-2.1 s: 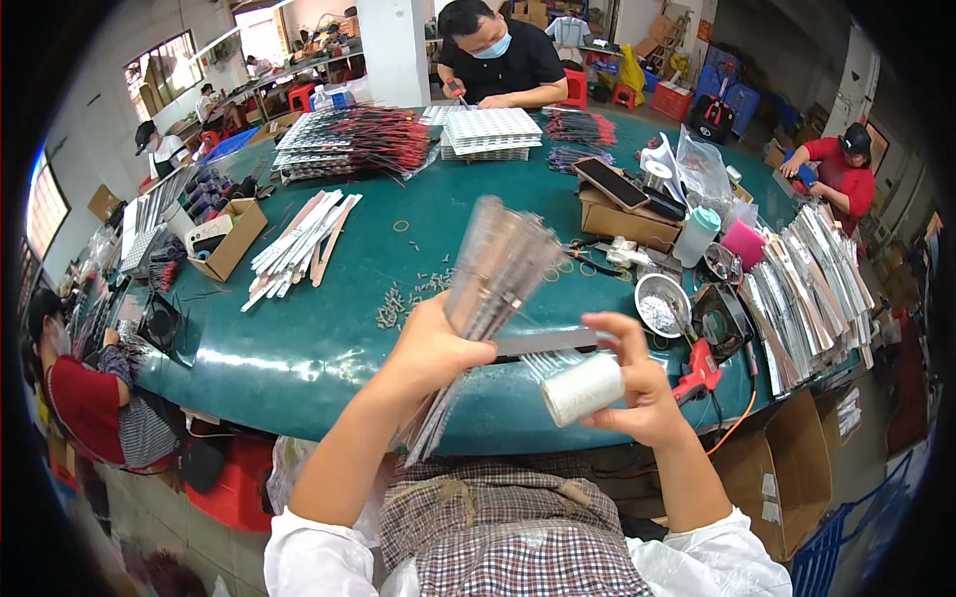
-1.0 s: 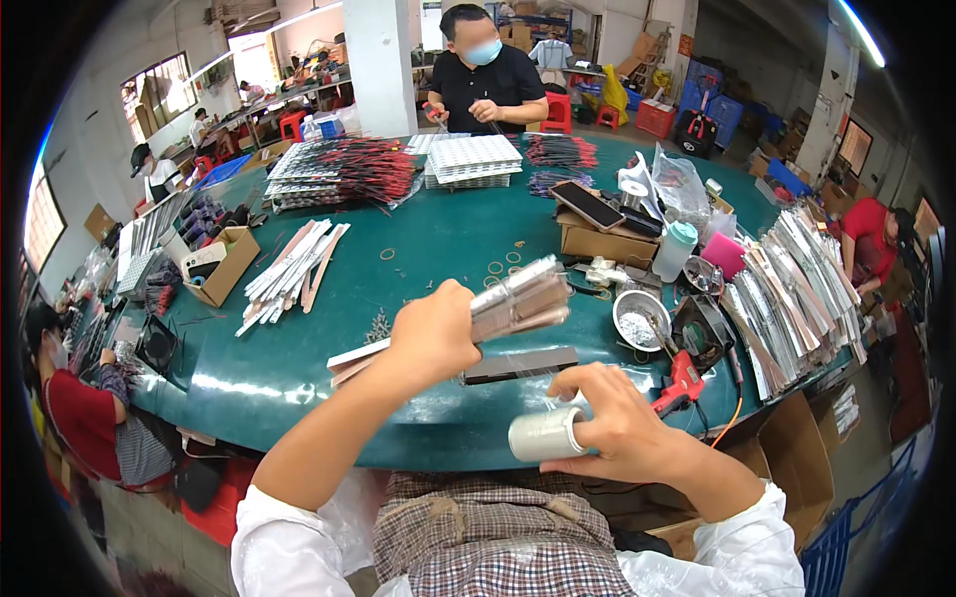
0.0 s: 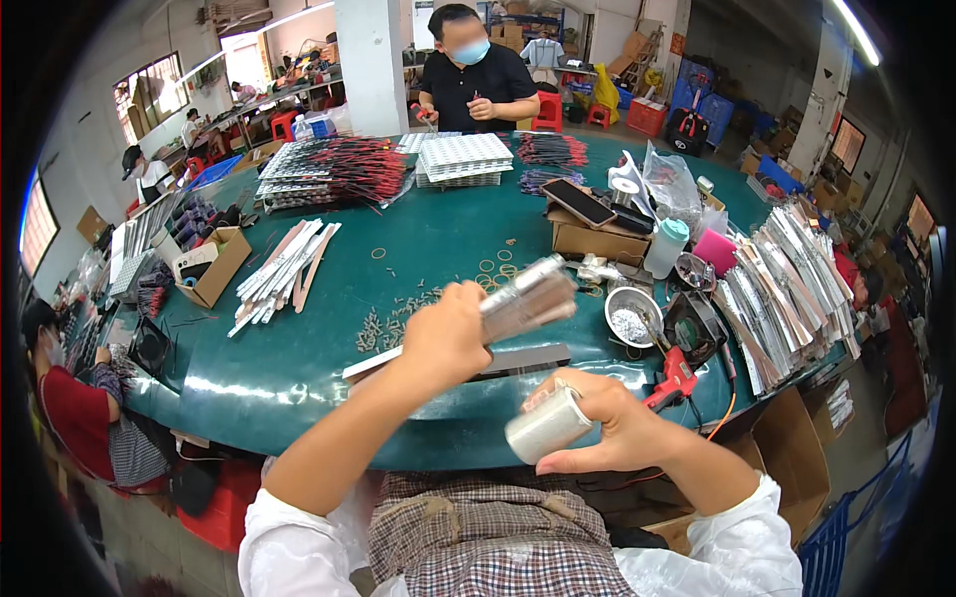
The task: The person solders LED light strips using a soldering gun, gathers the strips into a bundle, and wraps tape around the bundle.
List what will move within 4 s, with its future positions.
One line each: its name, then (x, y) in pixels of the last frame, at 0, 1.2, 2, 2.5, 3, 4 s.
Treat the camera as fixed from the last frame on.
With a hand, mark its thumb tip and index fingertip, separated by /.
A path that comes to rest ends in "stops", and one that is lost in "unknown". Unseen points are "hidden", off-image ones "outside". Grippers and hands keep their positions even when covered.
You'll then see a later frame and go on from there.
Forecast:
bundle of LED strips: (475, 322) (522, 342) (524, 395) (508, 374) (493, 356) (438, 336)
roll of clear tape: (548, 425) (557, 373) (590, 385) (576, 358) (555, 361) (551, 304)
left hand: (478, 348)/(476, 299) (537, 371)/(514, 310) (532, 442)/(506, 298) (538, 408)/(528, 359) (530, 388)/(511, 345) (427, 313)/(417, 285)
right hand: (545, 456)/(540, 429) (539, 400)/(561, 375) (556, 420)/(539, 373) (568, 378)/(556, 326) (528, 339)/(525, 338) (501, 370)/(517, 282)

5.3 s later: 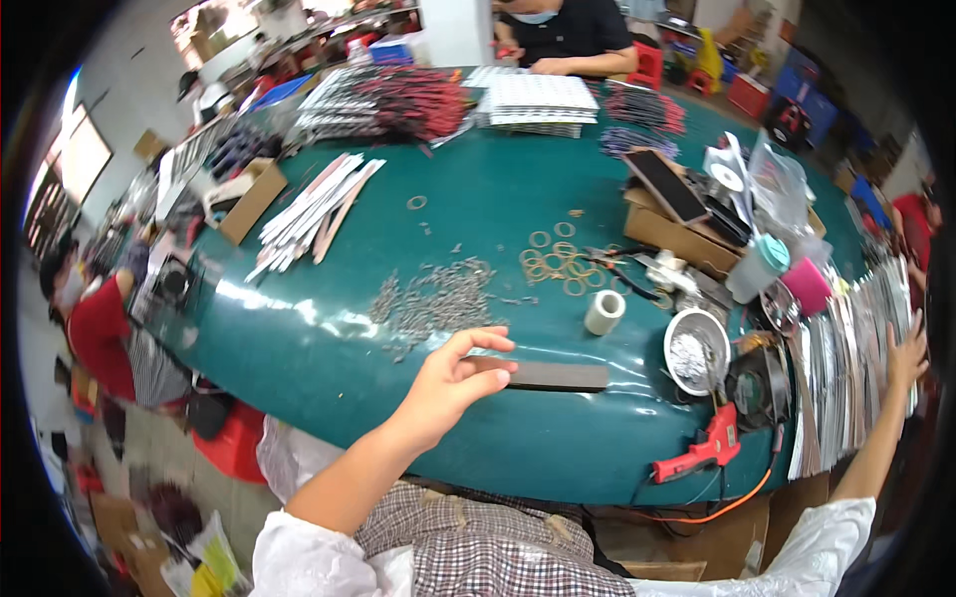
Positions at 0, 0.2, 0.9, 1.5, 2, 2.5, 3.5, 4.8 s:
bundle of LED strips: (315, 212) (315, 212) (319, 213) (317, 263) (294, 351) (315, 388) (218, 254) (265, 255)
left hand: (502, 376)/(504, 341) (429, 310)/(406, 265) (294, 198)/(283, 205) (299, 267)/(293, 262) (245, 364)/(255, 353) (348, 445)/(339, 427) (241, 275)/(197, 230) (265, 356)/(229, 312)
right hand: (897, 325)/(920, 310) (870, 221)/(887, 183) (339, 221)/(301, 194) (334, 269)/(289, 247) (304, 357)/(262, 343) (303, 399)/(271, 394) (227, 301)/(224, 236) (285, 320)/(288, 267)

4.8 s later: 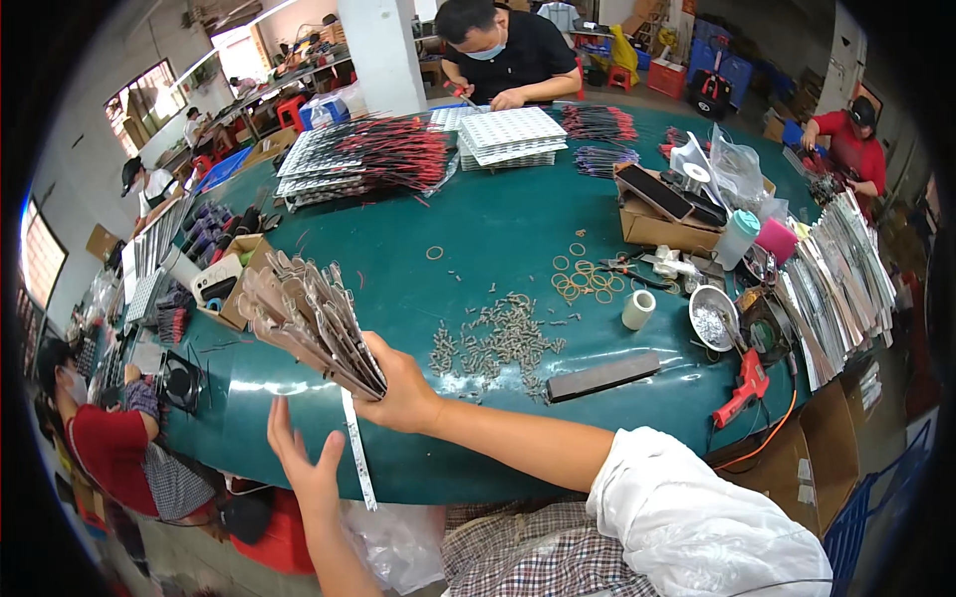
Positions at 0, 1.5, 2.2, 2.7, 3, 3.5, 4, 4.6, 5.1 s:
roll of clear tape: (638, 309) (638, 309) (638, 309) (638, 309) (638, 309) (634, 304) (631, 299) (613, 322) (602, 345)
bundle of LED strips: (318, 331) (300, 408) (334, 408) (327, 408) (298, 434) (360, 400) (426, 384) (505, 365) (561, 372)
left hand: (341, 438)/(279, 402) (296, 468)/(274, 424) (397, 423)/(340, 391) (400, 424)/(362, 408) (389, 432)/(334, 388) (401, 423)/(363, 347) (483, 434)/(466, 384) (544, 412)/(528, 358) (583, 406)/(566, 344)
right hand: (356, 395)/(348, 339) (350, 454)/(330, 412) (373, 454)/(354, 397) (377, 462)/(363, 420) (380, 474)/(365, 432) (615, 317)/(604, 269) (624, 305)/(630, 293) (602, 292)/(600, 293) (586, 323)/(577, 318)

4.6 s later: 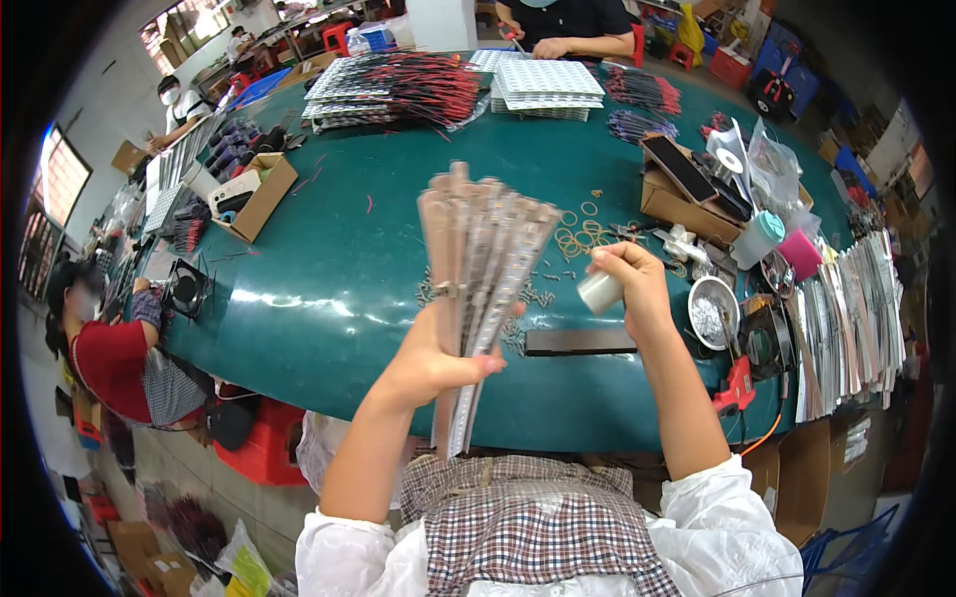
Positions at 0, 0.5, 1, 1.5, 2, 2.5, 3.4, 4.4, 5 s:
roll of clear tape: (602, 288) (583, 309) (562, 332) (574, 333) (593, 276) (596, 269) (559, 322) (554, 381) (594, 341)
bundle of LED strips: (472, 306) (530, 325) (486, 340) (473, 295) (498, 246) (497, 246) (478, 284) (432, 300) (508, 408)
left hand: (498, 360)/(499, 304) (543, 364)/(543, 298) (499, 378)/(523, 338) (469, 385)/(524, 273) (516, 333)/(547, 255) (521, 327)/(542, 251) (497, 381)/(540, 251) (450, 350)/(446, 282) (495, 420)/(525, 384)
right hand: (598, 255)/(596, 256) (571, 282)/(563, 275) (561, 350)/(565, 326) (626, 340)/(609, 315) (668, 192)/(691, 175) (668, 186)/(693, 161) (574, 321)/(600, 302) (549, 407)/(546, 371) (613, 343)/(603, 332)

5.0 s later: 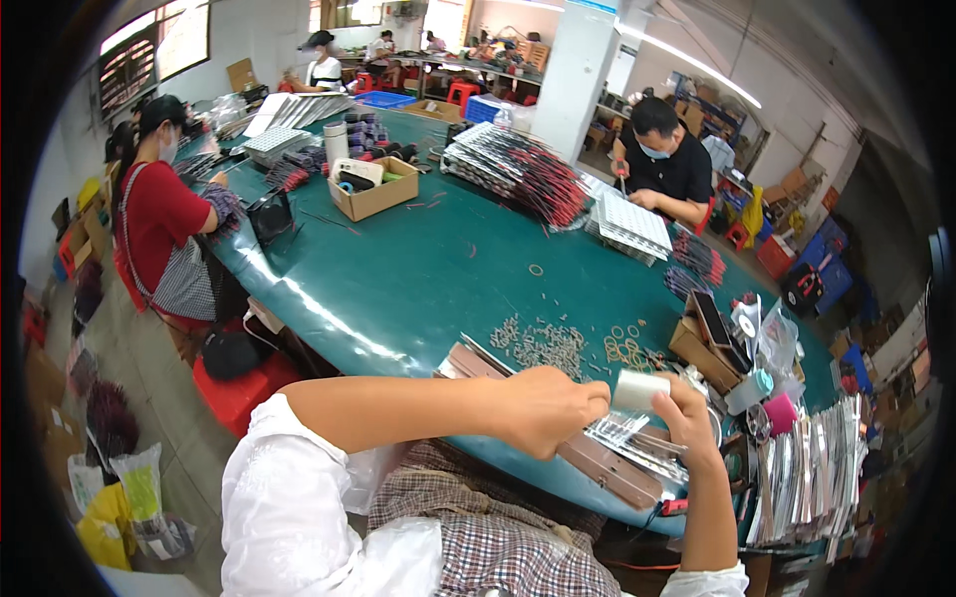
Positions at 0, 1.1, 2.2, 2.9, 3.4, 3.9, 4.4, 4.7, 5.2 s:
roll of clear tape: (641, 393) (638, 384) (603, 329) (564, 385) (637, 354) (642, 381) (647, 405) (639, 406) (624, 423)
bundle of LED strips: (565, 425) (574, 410) (530, 382) (489, 338) (606, 318) (628, 358) (591, 384) (591, 388) (587, 395)
left hand: (550, 432)/(584, 411) (561, 432)/(597, 403) (541, 386)/(559, 360) (492, 366)/(510, 348) (603, 343)/(585, 275) (624, 400)/(602, 306) (612, 402)/(618, 348) (616, 402)/(609, 349) (609, 414)/(600, 365)
right hand: (652, 398)/(642, 395) (647, 392)/(640, 391) (608, 355)/(598, 333) (548, 404)/(552, 384) (599, 353)/(633, 340) (632, 405)/(645, 367) (638, 424)/(660, 408) (627, 401)/(639, 383) (619, 402)/(617, 398)

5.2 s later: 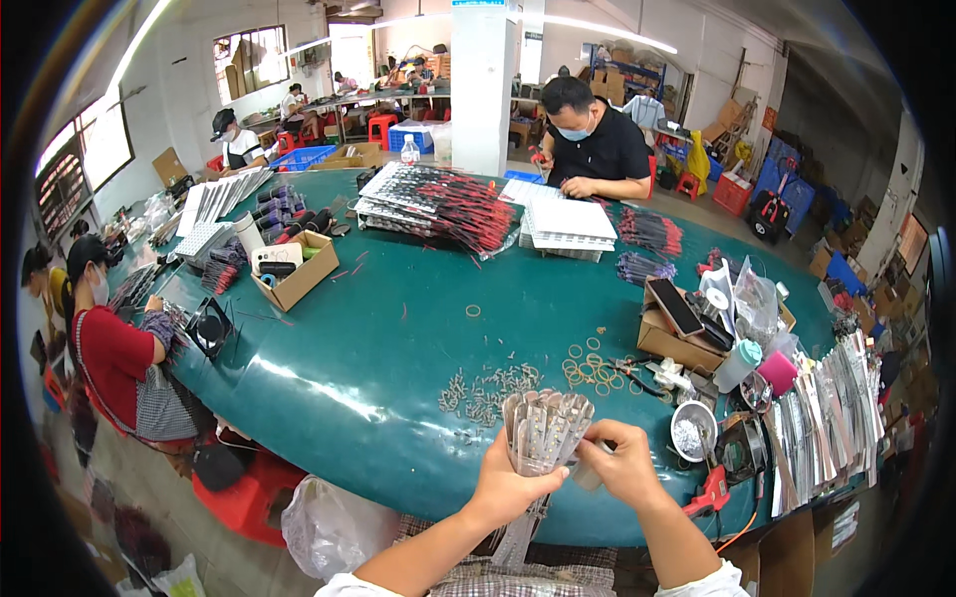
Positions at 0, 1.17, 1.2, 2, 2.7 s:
roll of clear tape: (592, 466) hidden hidden (657, 399) (657, 399)
bundle of LED strips: (538, 455) (479, 426) (485, 419) (887, 335) (863, 388)
left hand: (566, 470)/(546, 418) (484, 425)/(461, 363) (491, 417)/(469, 356) (664, 415)/(635, 353) (599, 448)/(594, 428)
right hand: (579, 448)/(578, 443) (618, 382)/(642, 369) (616, 380)/(644, 361) (871, 377)/(900, 356) (870, 396)/(884, 391)

